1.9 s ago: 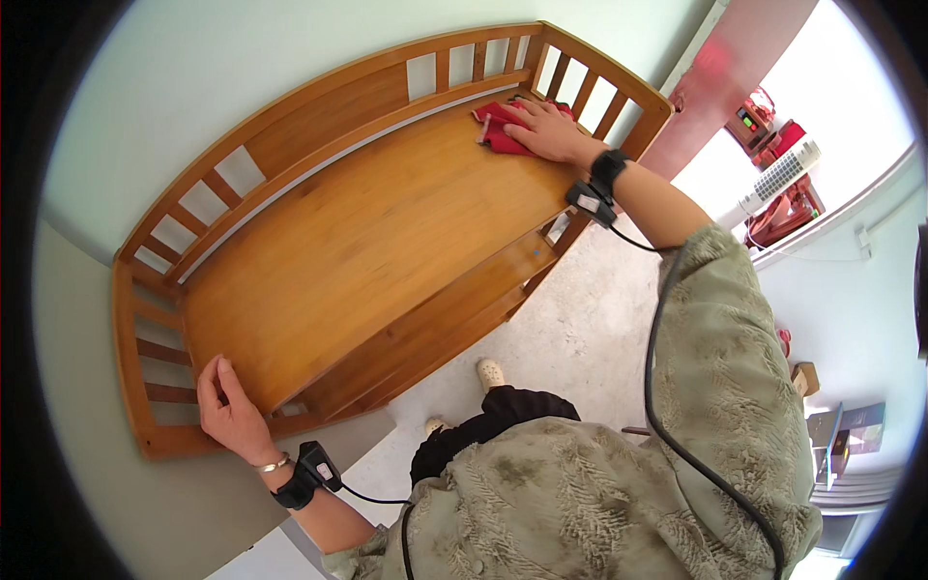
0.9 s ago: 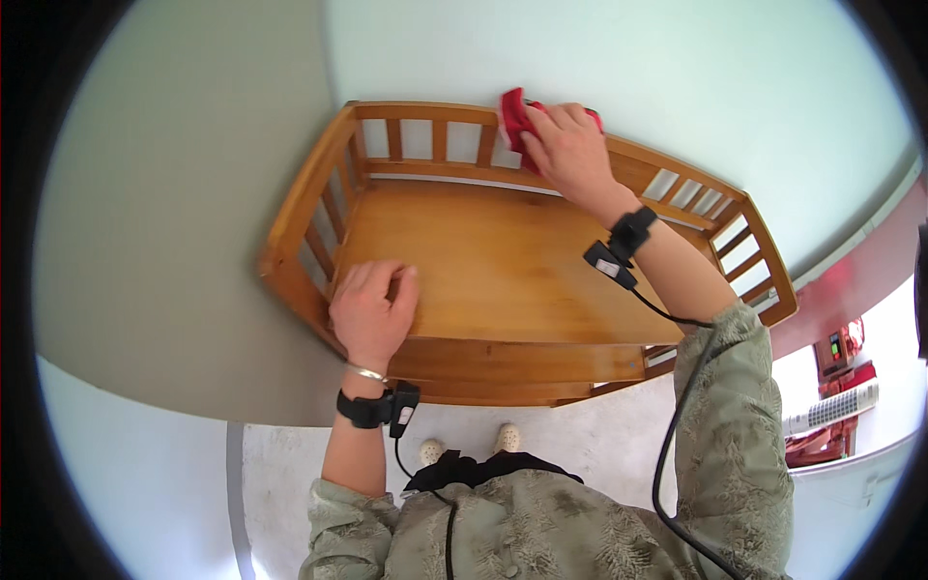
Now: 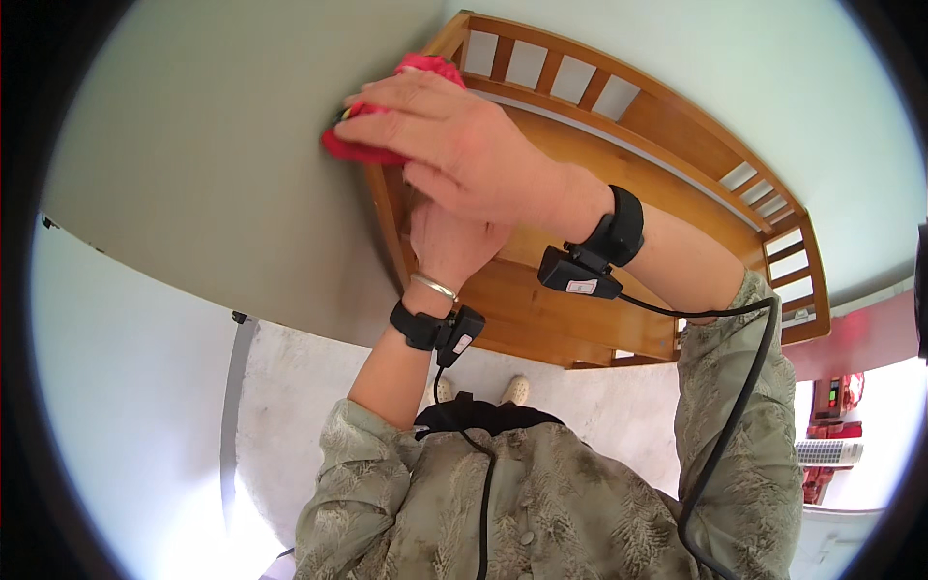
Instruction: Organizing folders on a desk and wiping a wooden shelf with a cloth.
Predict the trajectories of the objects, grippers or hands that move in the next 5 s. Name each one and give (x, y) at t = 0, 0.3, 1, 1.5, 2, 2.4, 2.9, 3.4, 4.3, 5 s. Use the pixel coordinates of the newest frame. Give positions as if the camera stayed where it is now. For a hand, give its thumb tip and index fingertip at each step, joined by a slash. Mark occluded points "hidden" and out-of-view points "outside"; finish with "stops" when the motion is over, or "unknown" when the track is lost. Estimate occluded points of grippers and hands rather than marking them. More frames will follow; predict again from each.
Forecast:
red and green cleaning cloth: (389, 110) (407, 121) (495, 57) (517, 92) (522, 83) (587, 121) (478, 123) (452, 183) (732, 253) (533, 147)
left hand: (502, 199)/(487, 193) (495, 191)/(480, 180) (509, 194)/(500, 187) (508, 193)/(499, 187) (507, 193)/(498, 186) (501, 192)/(493, 188) (496, 191)/(492, 186) (451, 210)/(438, 173) (504, 186)/(495, 176) (486, 182)/(476, 178)
right hand: (406, 160)/(358, 135) (411, 235)/(372, 210) (482, 95)/(464, 82) (522, 120)/(505, 108) (532, 118)/(526, 110) (600, 148)/(588, 134) (479, 132)/(465, 111) (455, 265)/(428, 236) (717, 255)/(733, 242) (532, 176)/(521, 138)

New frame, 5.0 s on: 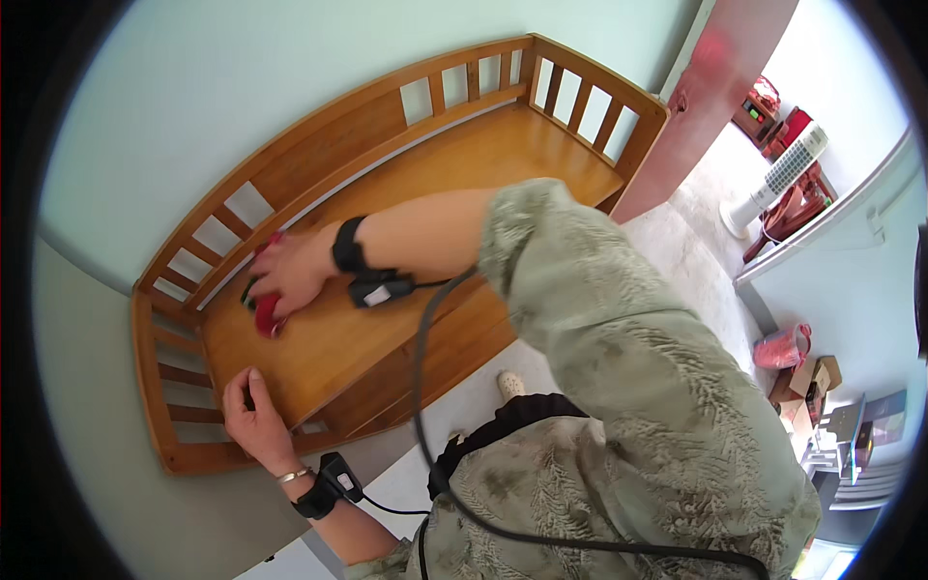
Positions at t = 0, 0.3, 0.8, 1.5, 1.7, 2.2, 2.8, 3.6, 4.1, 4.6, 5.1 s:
red and green cleaning cloth: (265, 290) (431, 154) (539, 152) (341, 359) (440, 285) (555, 254) (453, 341) (388, 382) (348, 406) (391, 344) (435, 283)
left hand: (252, 371)/(250, 370) (254, 368)/(250, 367) (262, 361)/(255, 359) (259, 363)/(258, 363) (257, 366)/(255, 368) (234, 373)/(238, 378) (310, 416)/(270, 420) (405, 397)/(382, 397) (403, 407)/(369, 405) (407, 403)/(385, 396) (378, 400)/(361, 396)
right hand: (281, 315)/(256, 290) (431, 174)/(421, 145) (539, 167)/(535, 141) (370, 374)/(341, 362) (463, 302)/(432, 286) (551, 271)/(552, 235) (459, 349)/(446, 315) (475, 304)/(471, 287) (364, 410)/(349, 397) (392, 365)/(383, 349) (407, 320)/(402, 302)

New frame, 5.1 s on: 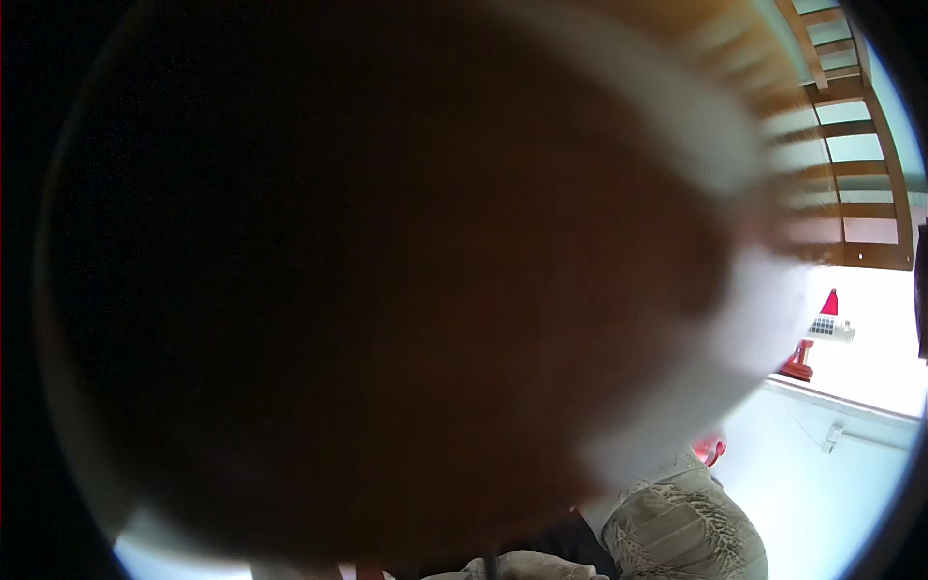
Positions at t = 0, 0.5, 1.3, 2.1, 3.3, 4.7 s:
red and green cleaning cloth: (517, 121) (587, 113) (644, 199) (719, 112) (274, 67) (407, 60)
left hand: (325, 221)/(303, 201) (300, 201)/(274, 177) (293, 198)/(268, 173) (302, 202)/(276, 176) (329, 200)/(299, 174) (320, 197)/(293, 170)
right hand: (441, 138)/(451, 112) (590, 121)/(594, 101) (634, 210)/(647, 189) (709, 118)/(723, 101) (297, 82)/(266, 72) (431, 92)/(398, 70)

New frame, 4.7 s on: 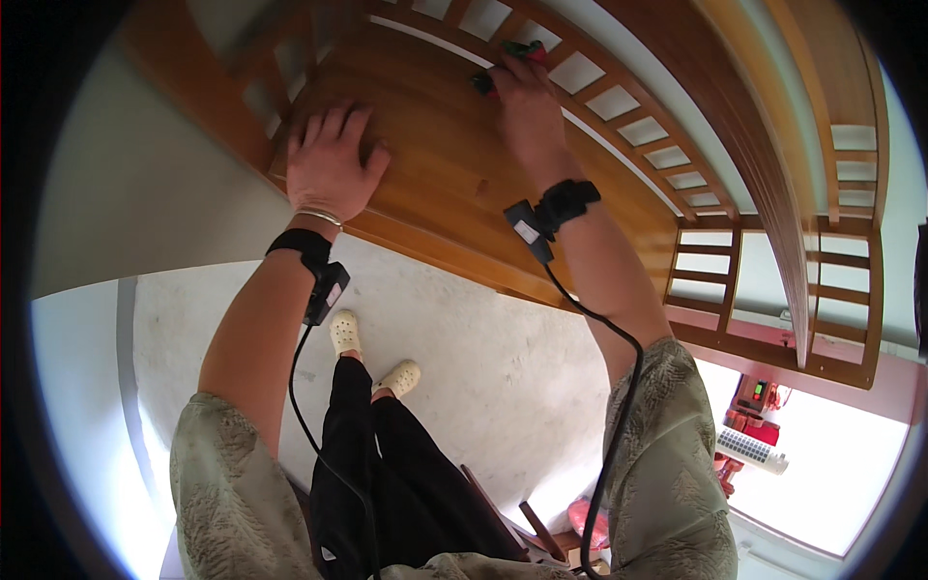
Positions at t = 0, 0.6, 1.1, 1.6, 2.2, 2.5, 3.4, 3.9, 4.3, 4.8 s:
red and green cleaning cloth: (510, 64) (594, 144) (641, 170) (676, 189) (701, 219) (678, 221) (644, 197) (605, 153) (365, 64) (329, 110)
left hand: (376, 140)/(365, 102) (363, 140)/(355, 103) (362, 137)/(354, 103) (358, 135)/(348, 100) (355, 134)/(347, 98) (352, 137)/(344, 101) (356, 134)/(352, 97) (377, 142)/(362, 98) (376, 139)/(354, 88) (380, 168)/(361, 104)
right hand: (514, 101)/(499, 68) (604, 171)/(594, 136) (638, 190)/(639, 165) (669, 197)/(673, 173) (694, 214)/(710, 205) (674, 214)/(684, 202) (635, 197)/(658, 188) (576, 162)/(592, 142) (356, 99)/(354, 68) (343, 183)/(335, 170)

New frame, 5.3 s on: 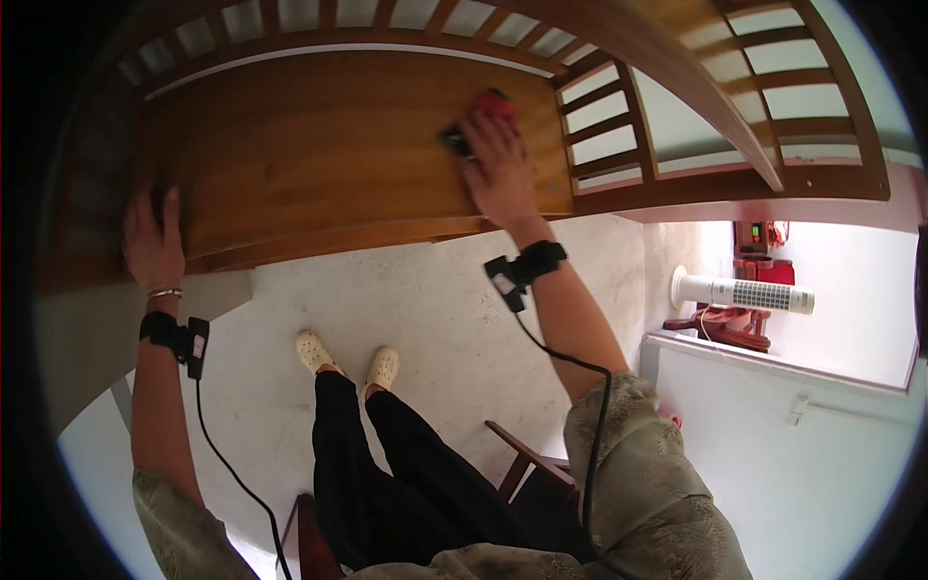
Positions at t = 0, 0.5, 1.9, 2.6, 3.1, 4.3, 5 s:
red and green cleaning cloth: (483, 120) (539, 135) (625, 97) (549, 152) (290, 173) (183, 194) (493, 210)
left hand: (167, 191)/(147, 171) (219, 167)/(189, 145) (231, 161)/(201, 139) (229, 156)/(201, 131) (226, 155)/(201, 130) (192, 237)/(174, 215) (251, 273)/(254, 265)
right hand: (461, 157)/(460, 121) (527, 153)/(529, 124) (611, 116)/(614, 82) (521, 168)/(536, 136) (275, 220)/(265, 170) (179, 212)/(173, 182) (497, 216)/(496, 191)

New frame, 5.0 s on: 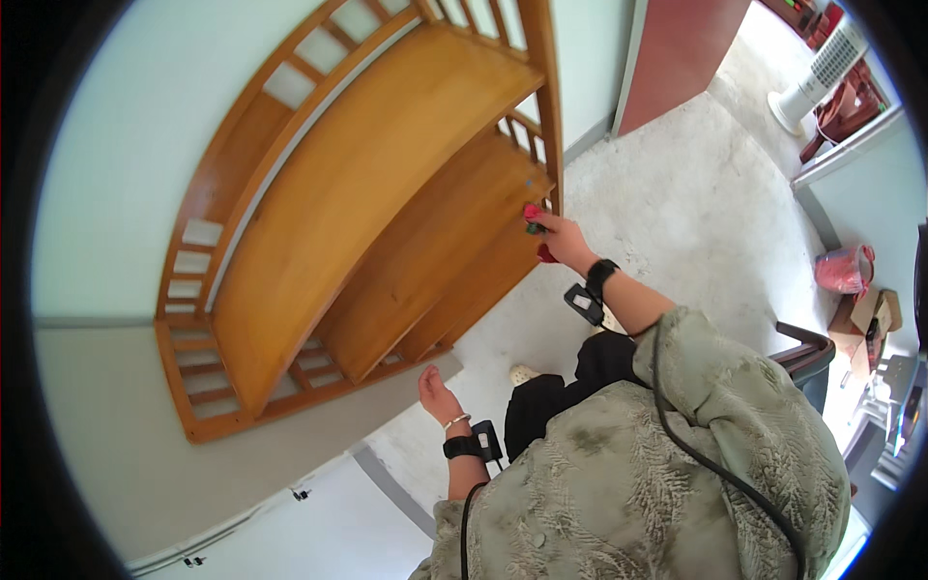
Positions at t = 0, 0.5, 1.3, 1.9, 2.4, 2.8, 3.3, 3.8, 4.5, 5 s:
red and green cleaning cloth: (538, 229) (589, 99) (562, 148) (466, 118) (500, 102) (503, 140) (479, 130) (537, 185) (558, 203) (550, 191)
left hand: (431, 369)/(431, 364) (391, 233)/(381, 204) (422, 134)/(399, 120) (392, 152)/(370, 145) (392, 149)/(370, 142) (401, 132)/(377, 132) (402, 131)/(379, 131) (385, 152)/(360, 149) stops
right hand: (543, 230)/(528, 217) (596, 92)/(580, 86) (564, 142)/(536, 128) (493, 127)/(468, 121) (523, 114)/(493, 98) (525, 156)/(496, 140) (498, 141)/(478, 129) (561, 190)/(533, 187) (551, 193)/(537, 193) (546, 188)/(531, 188)

